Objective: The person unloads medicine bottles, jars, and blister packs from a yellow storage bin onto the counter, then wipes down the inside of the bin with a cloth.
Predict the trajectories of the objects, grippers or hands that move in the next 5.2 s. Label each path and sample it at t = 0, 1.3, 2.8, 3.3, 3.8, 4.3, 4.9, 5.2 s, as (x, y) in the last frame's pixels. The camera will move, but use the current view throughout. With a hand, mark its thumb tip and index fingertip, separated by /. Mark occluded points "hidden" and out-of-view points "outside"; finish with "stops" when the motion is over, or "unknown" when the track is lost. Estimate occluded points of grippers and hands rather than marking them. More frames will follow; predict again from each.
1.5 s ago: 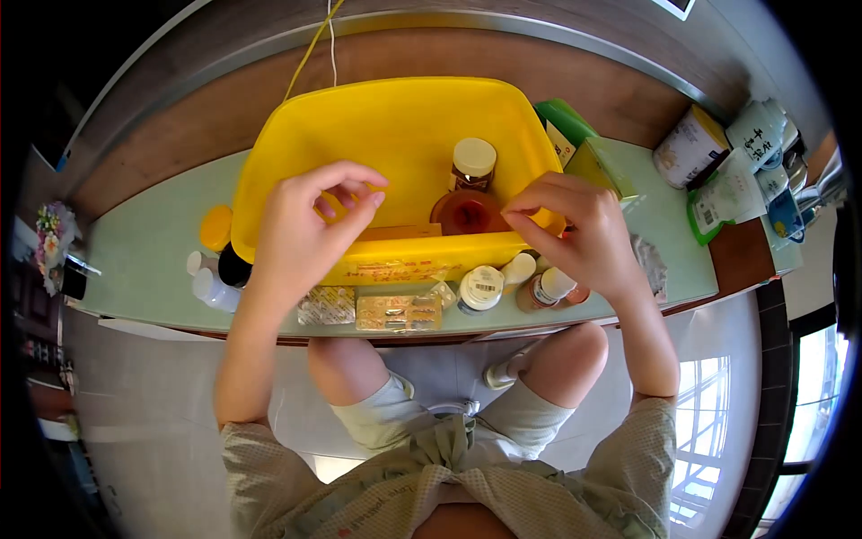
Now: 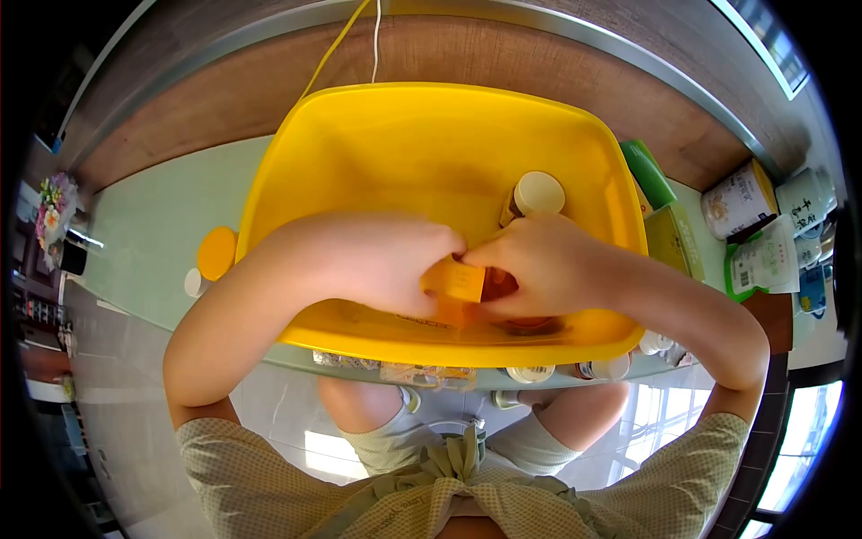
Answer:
yellow medicine box: (454, 291) (739, 258) (674, 247) (682, 227) stops
copper-red lidded container: (512, 296) (512, 296) (512, 296) (512, 296) (512, 296) (520, 287) (503, 258) (498, 262)
left hand: (422, 307)/(437, 270) (759, 251)/(782, 207) (664, 213)/(711, 206) (619, 228)/(687, 180) (470, 299)/(489, 265) (457, 313)/(463, 256) (456, 291)/(459, 259) (459, 296)/(465, 261)
right hand: (480, 310)/(488, 281) (718, 298)/(726, 272) (684, 272)/(730, 224) (707, 291)/(720, 278) (555, 293)/(541, 269) (559, 321)/(503, 246) (529, 314)/(499, 218) (521, 314)/(492, 222)

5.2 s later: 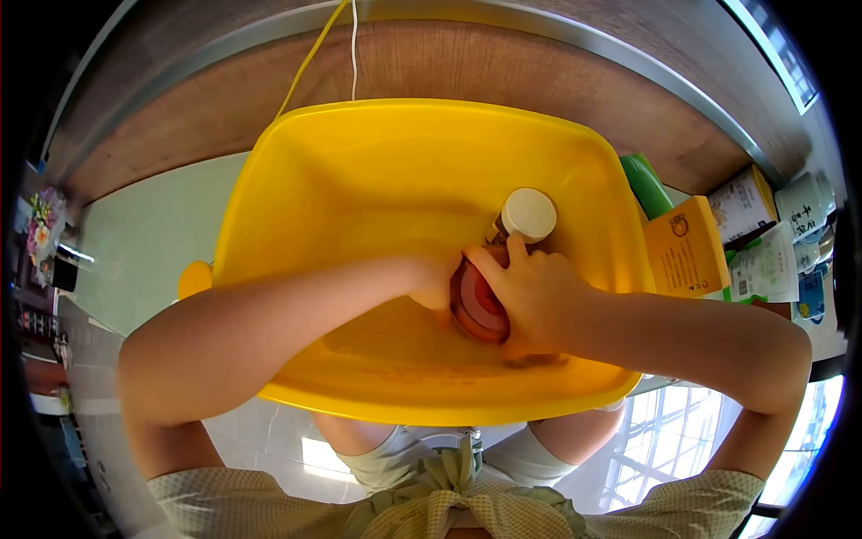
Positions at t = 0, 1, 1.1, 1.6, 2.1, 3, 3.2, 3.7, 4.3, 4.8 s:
copper-red lidded container: (486, 295) (662, 334) (701, 373) (730, 454) (674, 434) (680, 385) (686, 374) (687, 364) stops
left hand: (445, 332)/(452, 290) (579, 415)/(615, 180) (634, 446)/(658, 213) (687, 491)/(751, 407) (651, 457)/(666, 404) (664, 416)/(663, 361) (672, 397)/(678, 351) (666, 385)/(664, 342) (663, 440)/(687, 391) (632, 468)/(659, 448)
right hand: (511, 349)/(480, 253) (633, 409)/(742, 221) (665, 444)/(782, 258) (703, 495)/(773, 386) (669, 457)/(695, 387) (667, 402)/(697, 347) (667, 392)/(703, 344) (671, 385)/(706, 336) (678, 390)/(712, 363) (685, 416)/(689, 405)

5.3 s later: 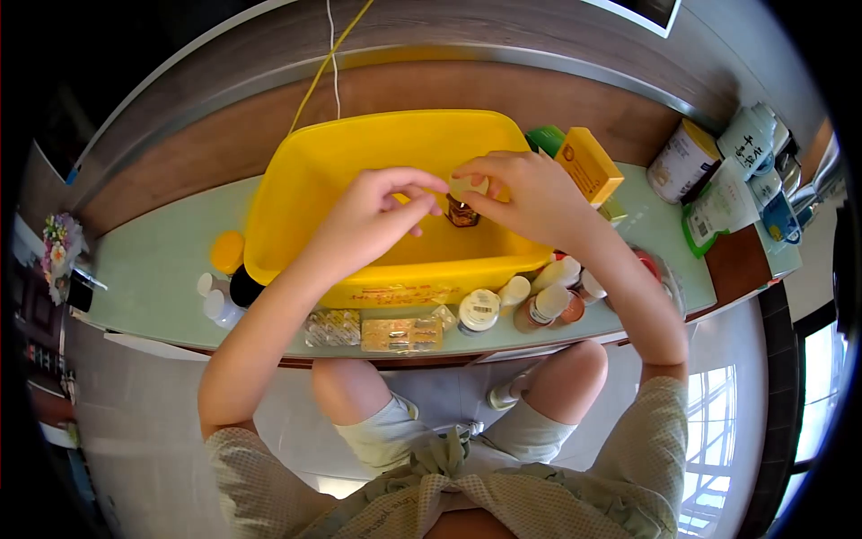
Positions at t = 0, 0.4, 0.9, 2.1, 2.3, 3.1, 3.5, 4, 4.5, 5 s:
brown jar with wide white lid: (465, 203) (461, 199) (461, 209) (537, 182) (579, 233) (647, 330) (630, 318) (635, 301) (618, 308) (618, 308)
left hand: (433, 203)/(446, 194) (444, 219)/(435, 202) (451, 237)/(430, 224) (528, 252)/(513, 177) (568, 305)/(552, 227) (611, 376)/(619, 325) (612, 372)/(601, 322) (617, 354)/(611, 307) (610, 375)/(616, 326) (270, 347)/(251, 322)
right hand: (473, 195)/(468, 181) (478, 212)/(466, 182) (480, 221)/(460, 184) (539, 224)/(534, 128) (572, 280)/(579, 164) (627, 338)/(653, 301) (609, 325)/(637, 291) (616, 305)/(639, 275) (632, 306)/(648, 294) (572, 265)/(561, 253)

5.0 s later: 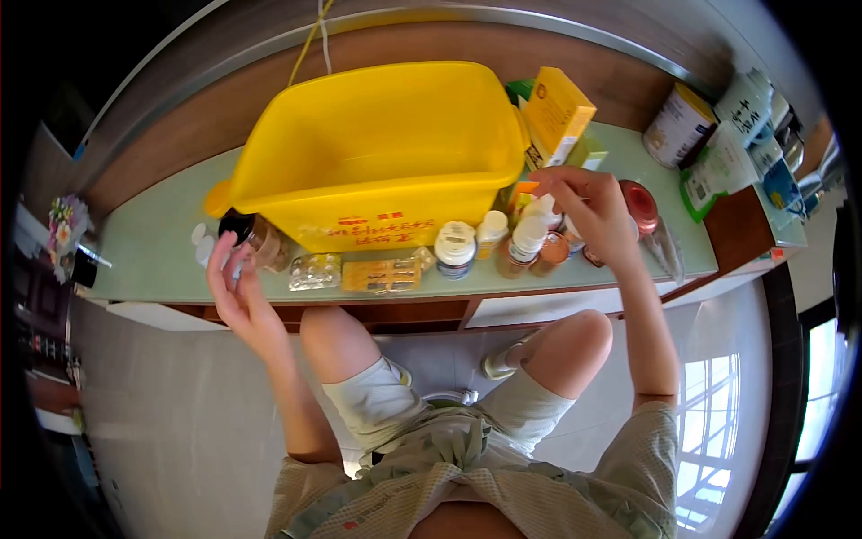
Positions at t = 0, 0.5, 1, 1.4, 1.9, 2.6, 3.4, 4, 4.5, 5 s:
yellow plastic storage bin: (381, 156) (384, 157) (377, 122) (364, 102) (345, 140) (547, 397) (571, 484) (567, 475) (498, 375) (498, 375)
left hand: (243, 263)/(228, 240) (244, 189)/(249, 174) (236, 197)/(223, 177) (214, 235)/(193, 211) (168, 312)/(143, 285) (268, 480)/(235, 461) (463, 487)/(473, 422) (461, 490)/(473, 439) (531, 523)/(547, 528) (489, 476)/(499, 476)
right hand: (545, 184)/(535, 177) (501, 150)/(508, 158) (518, 147)/(510, 150) (526, 170)/(519, 159) (550, 310)/(555, 271) outside outside (512, 490)/(519, 476) (494, 479)/(496, 466) (493, 504)/(495, 486)

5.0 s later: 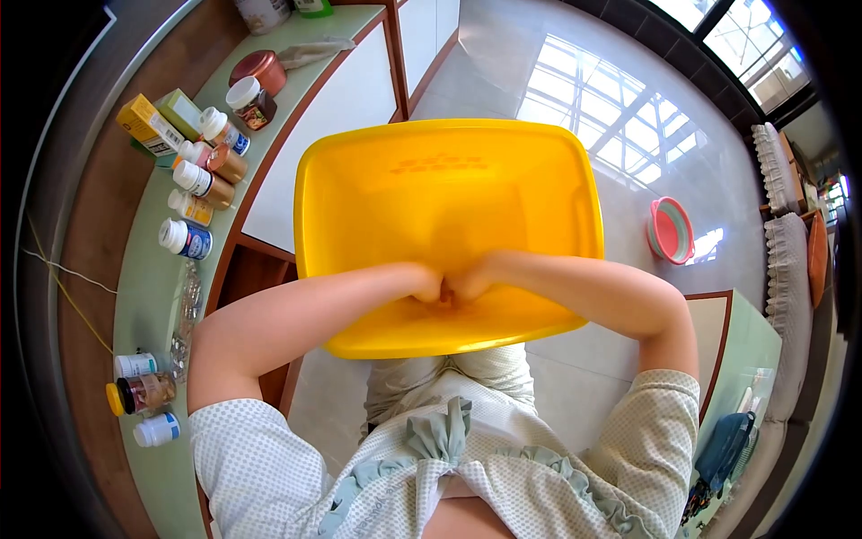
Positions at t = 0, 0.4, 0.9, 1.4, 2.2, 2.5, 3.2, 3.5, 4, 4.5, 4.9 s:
yellow plastic storage bin: (448, 236) (448, 236) (448, 236) (448, 236) (448, 236) (448, 236) (448, 236) (448, 236) (290, 263) (297, 263) (305, 241)
bunch of thin cotton swabs: hidden hidden (430, 234) (337, 243) (279, 366) (232, 352) (143, 312) (134, 299) (134, 299) hidden hidden
left hand: (431, 305)/(443, 295) (439, 312)/(440, 308) (418, 244)/(405, 265) (314, 284)/(303, 270) (277, 409)/(253, 384) (238, 393)/(189, 339) (135, 336)/(135, 316) (127, 319)/(114, 301) (172, 303)/(146, 272) (174, 310)/(160, 261) (189, 287)/(179, 245)
right hand: (454, 315)/(442, 304) (457, 309)/(447, 307) (443, 254)/(443, 262) (359, 238)/(357, 239) (282, 353)/(293, 344) (236, 334)/(252, 321) (145, 304)/(145, 293) (131, 283)/(120, 280) (145, 258)/(146, 258) (295, 61)/(291, 64) (315, 61)/(311, 54)

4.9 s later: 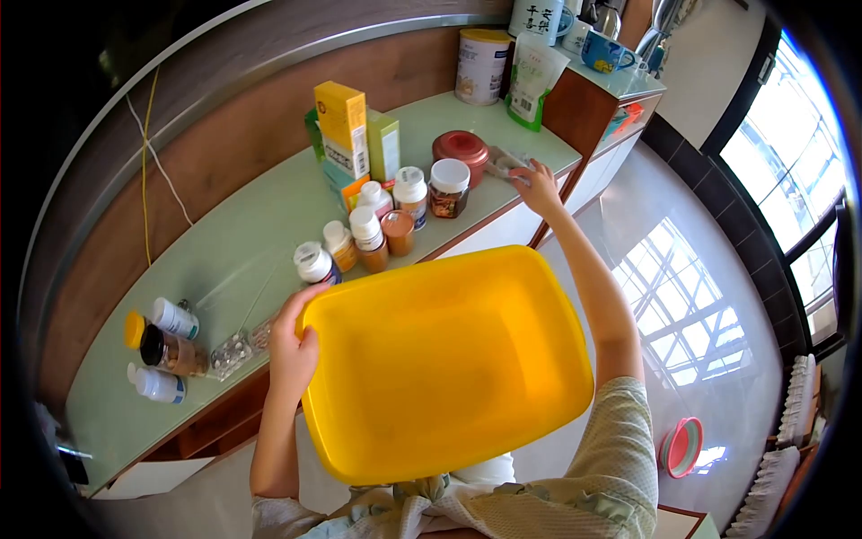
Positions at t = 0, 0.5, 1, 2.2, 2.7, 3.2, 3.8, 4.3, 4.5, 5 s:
yellow plastic storage bin: (442, 364) (464, 377) (551, 412) (599, 422) (590, 404) (592, 405) (594, 410) (603, 429) (609, 419) (608, 407)
gray cleaning cloth: (508, 164) (568, 189) (680, 294) (559, 450) (557, 452) (589, 403) (635, 372) (615, 342) (585, 338) (551, 366)
left hand: (308, 332)/(324, 289) (337, 337)/(333, 305) (472, 343)/(460, 310) (609, 388)/(602, 355) (542, 416)/(554, 373) (521, 421)/(530, 401) (529, 421)/(541, 405) (540, 421)/(549, 405) (545, 416)/(553, 400) (536, 418)/(545, 400)
right hand: (513, 181)/(512, 171) (583, 176)/(583, 159) (718, 320)/(741, 279) (523, 486)/(541, 450) (514, 474)/(534, 450) (604, 427)/(605, 412) (618, 384)/(645, 366) (620, 365)/(635, 343) (591, 374)/(599, 349) (555, 398)/(554, 375)

